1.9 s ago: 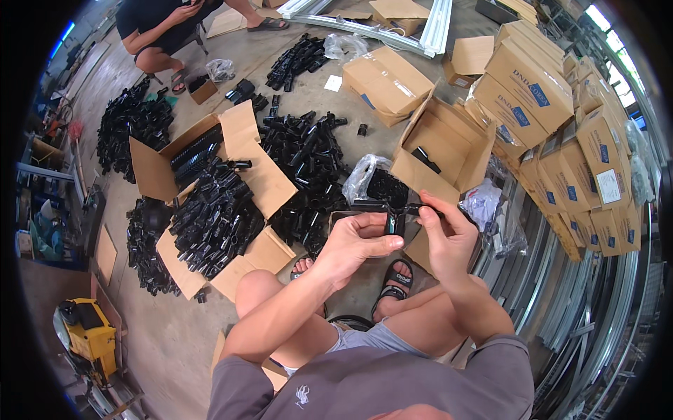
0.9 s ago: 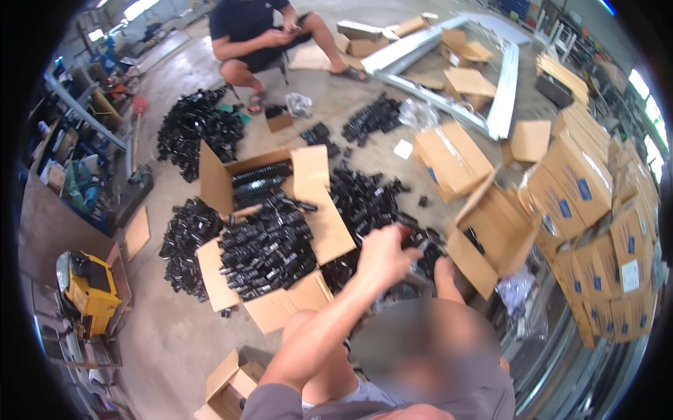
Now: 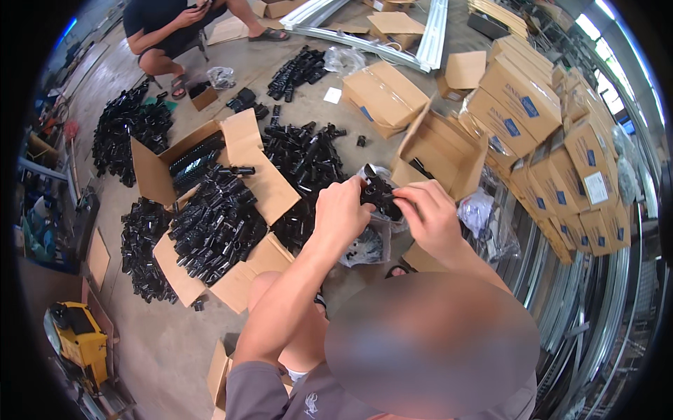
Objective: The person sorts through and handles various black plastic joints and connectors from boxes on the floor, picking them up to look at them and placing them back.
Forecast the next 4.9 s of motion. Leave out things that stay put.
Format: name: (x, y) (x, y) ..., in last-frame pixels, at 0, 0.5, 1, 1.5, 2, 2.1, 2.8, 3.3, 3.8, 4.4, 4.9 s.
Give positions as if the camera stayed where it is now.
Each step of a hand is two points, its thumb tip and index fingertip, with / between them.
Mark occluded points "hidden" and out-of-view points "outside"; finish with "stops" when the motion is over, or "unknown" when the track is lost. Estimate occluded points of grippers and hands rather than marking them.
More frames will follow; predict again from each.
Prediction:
black T-shaped pipe joint: (375, 193) (379, 203) (378, 200) (382, 194) (386, 192) (387, 192) (395, 196) (383, 177) (375, 173) (381, 173) (377, 184)
left hand: (370, 206)/(362, 187) (372, 227)/(367, 212) (378, 221)/(368, 200) (384, 218)/(372, 195) (384, 223)/(377, 198) (386, 222)/(380, 199) (390, 209)/(398, 201) (375, 183)/(389, 178) (370, 183)/(382, 174) (372, 181)/(382, 174) (383, 200)/(385, 186)
right hand: (401, 201)/(401, 192) (389, 215)/(388, 207) (391, 218)/(387, 205) (408, 197)/(397, 184) (413, 208)/(406, 188) (413, 209)/(407, 189) (435, 183)/(417, 181) (356, 239)/(356, 235) (353, 242)/(353, 235) (355, 218)/(352, 204) (399, 195)/(399, 190)

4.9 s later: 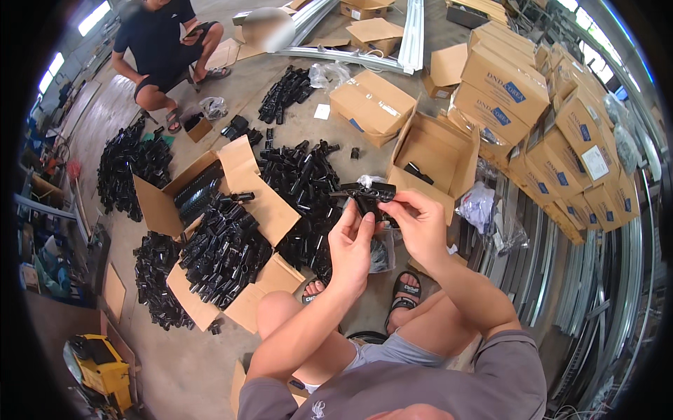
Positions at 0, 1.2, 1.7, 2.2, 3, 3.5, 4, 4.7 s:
black T-shaped pipe joint: (364, 196) (371, 202) (372, 204) (370, 209) (364, 208) (360, 206) stops
left hand: (370, 212)/(372, 198) (379, 222)/(367, 203) (379, 223)/(370, 204) (368, 225)/(369, 219) (355, 218)/(349, 202) (353, 220)/(341, 202) (361, 221)/(349, 205) (361, 222)/(345, 203)
right hand: (387, 205)/(386, 200) (380, 215)/(392, 211) (385, 216)/(395, 209) (382, 222)/(397, 202) (369, 216)/(380, 213) (369, 217)/(377, 215) (373, 215)/(382, 214) (381, 213)/(388, 190)

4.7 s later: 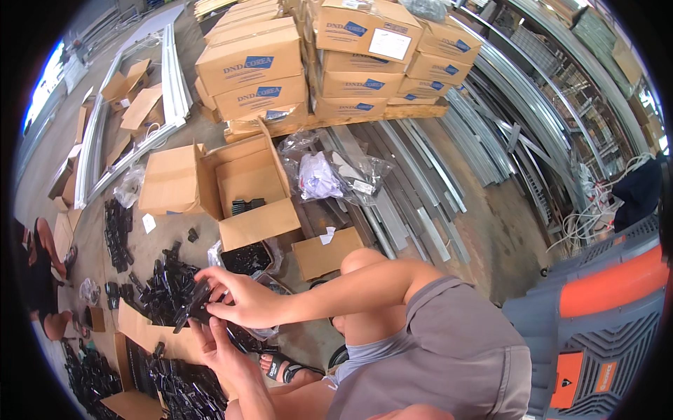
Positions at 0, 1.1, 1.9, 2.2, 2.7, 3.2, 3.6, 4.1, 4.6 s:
black T-shaped pipe joint: (197, 307) (195, 324) (205, 335) (211, 325) (211, 312) (216, 317) (202, 331) stops
black joint half-shell: hidden (213, 303) hidden hidden (235, 181) hidden hidden hidden hidden
left hand: (213, 320)/(195, 311) (180, 331)/(179, 310) (217, 335)/(204, 323) (224, 331)/(214, 317) (209, 309)/(212, 299) (197, 306)/(207, 290) (191, 337)/(192, 310) (196, 334)/(195, 313) (198, 330)/(199, 318)
right hand: (212, 307)/(202, 280) (215, 318)/(207, 284) (263, 200)/(265, 200) (259, 204)/(261, 203) (244, 176)/(247, 172) (241, 297)/(219, 295) (252, 329)/(232, 339) (248, 327)/(236, 332) (252, 330)/(239, 333)

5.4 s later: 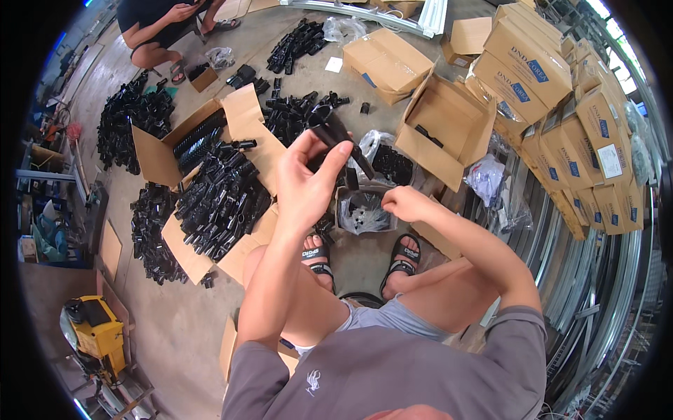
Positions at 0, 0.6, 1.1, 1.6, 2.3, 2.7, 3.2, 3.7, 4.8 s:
black T-shaped pipe joint: (336, 139) (324, 146) (337, 133) (346, 130) (372, 176) (382, 180) (389, 188) (396, 189) (393, 207)
left hand: (347, 146)/(343, 134) (337, 151)/(333, 145) (350, 142)/(345, 136) (355, 140)/(352, 135) (379, 185)/(379, 166) (387, 197)/(388, 176) (394, 209)/(391, 194) (402, 207)/(395, 191) (402, 233)/(409, 185)
right hand: (386, 205)/(383, 202) (390, 165)/(393, 163) (387, 152)/(389, 150) (387, 149)/(384, 146) (404, 168)/(405, 156) (401, 186)/(411, 180) (409, 194)/(405, 186) (413, 197)/(410, 189) (417, 212)/(420, 201)

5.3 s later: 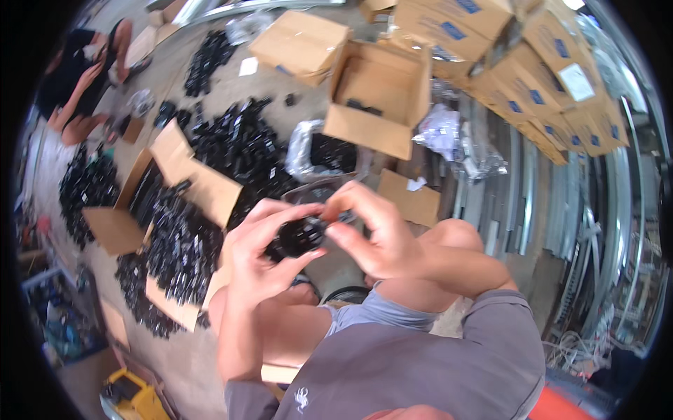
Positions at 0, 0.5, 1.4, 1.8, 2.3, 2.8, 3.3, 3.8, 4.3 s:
black T-shaped pipe joint: (300, 237) (323, 249) (337, 194) (322, 207) (287, 177) (293, 179) (287, 183) (306, 192) (315, 184)
left hand: (320, 255)/(310, 208) (327, 248)/(325, 210) (331, 202)/(338, 188) (306, 187)/(329, 189) (262, 164)/(286, 163) (270, 166)/(292, 167) (267, 169)/(287, 171) (295, 177)/(313, 174) (302, 180)/(318, 178)
right hand: (333, 228)/(329, 215) (347, 232)/(344, 220) (337, 189)/(334, 189) (331, 162)/(331, 165) (310, 187)/(313, 183) (312, 192)/(313, 187) (313, 172)/(311, 164) (320, 176)/(298, 171) (336, 186)/(306, 179)

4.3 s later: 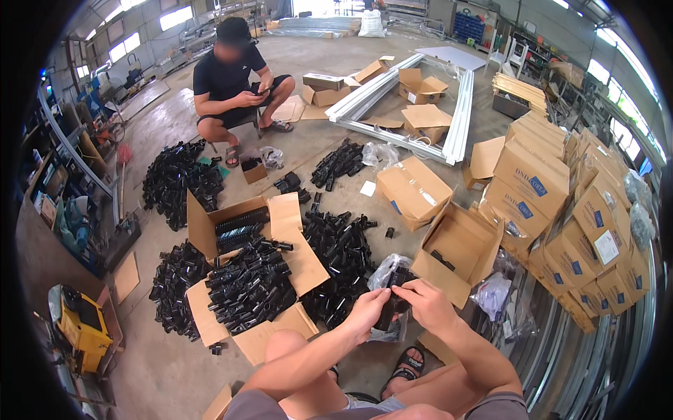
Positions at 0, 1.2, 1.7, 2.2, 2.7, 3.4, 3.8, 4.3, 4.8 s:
left hand: (388, 289)/(399, 293) (394, 291)/(391, 277) (394, 291)/(393, 276) stops
right hand: (412, 300)/(397, 287) (408, 293)/(407, 290) (407, 292)/(408, 290) (406, 296)/(407, 292) (409, 298)/(410, 290) (408, 297)/(410, 290) (407, 299)/(407, 295) (408, 297)/(410, 292) (408, 297)/(412, 292)

